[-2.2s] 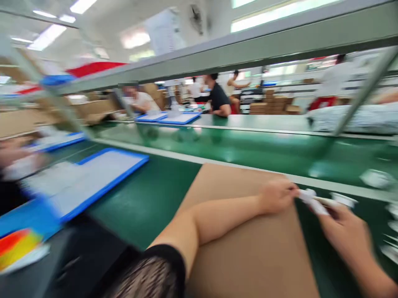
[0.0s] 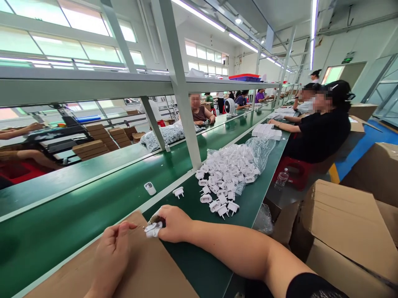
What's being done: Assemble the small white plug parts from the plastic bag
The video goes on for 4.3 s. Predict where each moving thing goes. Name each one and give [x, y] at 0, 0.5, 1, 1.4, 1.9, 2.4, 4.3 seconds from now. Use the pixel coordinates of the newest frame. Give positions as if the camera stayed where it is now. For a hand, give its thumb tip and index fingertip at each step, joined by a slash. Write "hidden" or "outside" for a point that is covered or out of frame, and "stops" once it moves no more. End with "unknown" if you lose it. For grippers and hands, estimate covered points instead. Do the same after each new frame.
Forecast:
white two-pin plug cap: [152, 228] [143, 233] [140, 218] [124, 237] [57, 282] outside hidden
white charger housing: [150, 188] [150, 188] [101, 214] [72, 284] outside outside hidden
white two-pin plug cap: [178, 192] [178, 192] [178, 192] [178, 192] [178, 192] [178, 192] [159, 218]
left hand: [125, 223]/[129, 228] [127, 208]/[114, 206] [129, 205]/[129, 199] [144, 253]/[142, 229] [143, 254]/[143, 244] [140, 254]/[141, 251] [112, 195]/[107, 192]
right hand: [148, 238]/[148, 228] [148, 232]/[148, 227] [151, 213]/[152, 208] [145, 225]/[146, 213] [130, 240]/[132, 227] [134, 244]/[121, 249] [158, 223]/[154, 212]

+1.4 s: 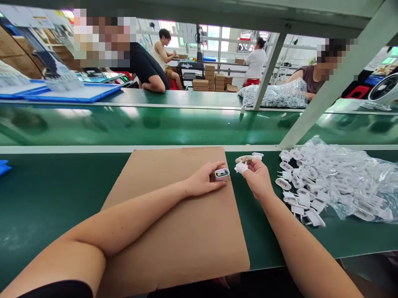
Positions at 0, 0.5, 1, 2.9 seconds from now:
white two-pin plug cap: [240, 167] [211, 164] [197, 172] hidden
white charger housing: [221, 174] [201, 170] [185, 172] [140, 116]
white two-pin plug cap: [257, 156] [257, 156] [257, 156] [237, 167]
left hand: [225, 184]/[228, 167] [225, 183]/[225, 177] [224, 181]/[223, 180] [225, 128]/[221, 124]
right hand: [237, 167]/[239, 159] [228, 169]/[230, 161] [225, 173]/[218, 169] [236, 171]/[237, 161]

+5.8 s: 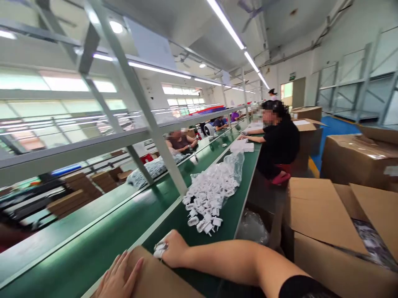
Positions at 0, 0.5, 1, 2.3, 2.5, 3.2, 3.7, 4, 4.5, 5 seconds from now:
white two-pin plug cap: [160, 249] [142, 253] [142, 252] [136, 257] stops
left hand: [134, 265]/[135, 253] [135, 263]/[141, 253] [134, 260]/[140, 257] [133, 267]/[139, 260] [135, 266]/[138, 261] [136, 266]/[141, 264] stops
right hand: [154, 257]/[151, 255] [132, 259]/[137, 252] [133, 256]/[138, 250] [131, 261]/[135, 252] [130, 262]/[134, 252] [130, 265]/[135, 254] [132, 265]/[134, 257] [131, 264]/[135, 256] stops

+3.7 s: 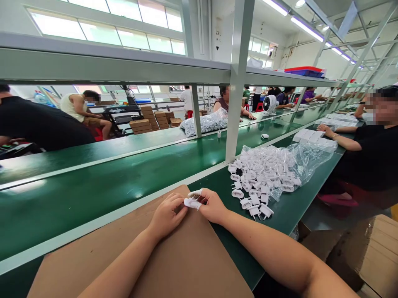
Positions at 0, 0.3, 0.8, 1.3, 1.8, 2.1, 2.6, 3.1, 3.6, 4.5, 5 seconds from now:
left hand: [187, 205]/[191, 205] [186, 205]/[191, 206] [186, 204]/[190, 208] [186, 203]/[190, 206] [184, 204]/[190, 206] [185, 203]/[189, 206] [183, 201]/[186, 202] [184, 205]/[186, 198] stops
right hand: [186, 205]/[187, 197] [186, 204]/[188, 197] [186, 204]/[188, 197] [186, 203]/[189, 197] [185, 205]/[188, 198] [186, 204]/[188, 197] [190, 198]/[192, 189] stops

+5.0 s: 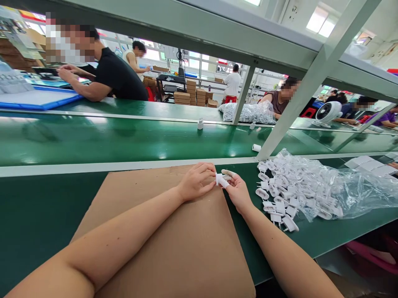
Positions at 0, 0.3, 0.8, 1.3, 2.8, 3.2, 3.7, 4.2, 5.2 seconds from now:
white two-pin plug cap: [220, 179] [219, 179] [221, 178] [225, 178] [227, 198] [220, 183] [203, 176] [176, 186] [167, 195]
white charger housing: [256, 148] [256, 148] [256, 148] [256, 148] [234, 160] [207, 197] [190, 187] [190, 195] [176, 195]
left hand: [214, 181]/[219, 178] [214, 180]/[218, 177] [215, 179]/[219, 175] [212, 175]/[216, 170] [226, 163]/[228, 151] [212, 201]/[215, 178] [212, 207]/[209, 182] [214, 209]/[206, 194] [212, 204]/[206, 200]
right hand: [219, 180]/[222, 171] [219, 180]/[222, 171] [219, 180]/[221, 172] [219, 179]/[221, 172] [208, 201]/[208, 195] [221, 179]/[220, 173] [221, 176]/[223, 170] [216, 184]/[216, 175] [213, 194]/[206, 188]

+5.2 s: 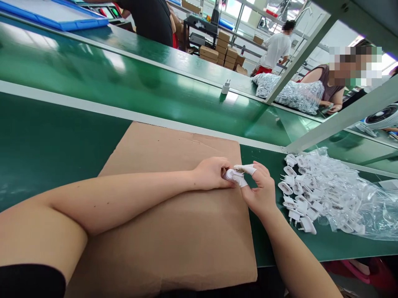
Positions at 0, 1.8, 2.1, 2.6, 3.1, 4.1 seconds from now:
white two-pin plug cap: [231, 175] [242, 116] [244, 107] stops
white charger housing: [227, 174] [242, 122] [244, 115] stops
white two-pin plug cap: hidden [261, 168] [259, 162] [251, 162] [253, 160] [251, 163]
left hand: [237, 186]/[230, 179] [237, 136]/[228, 118] [249, 166]/[248, 152] [253, 168]/[246, 166] [253, 165]/[248, 163] [251, 167]/[241, 169]
right hand: [241, 177]/[236, 169] [264, 173]/[259, 163] [262, 171]/[259, 167] [257, 165]/[256, 157] [256, 164]/[259, 155] [252, 166]/[251, 156]

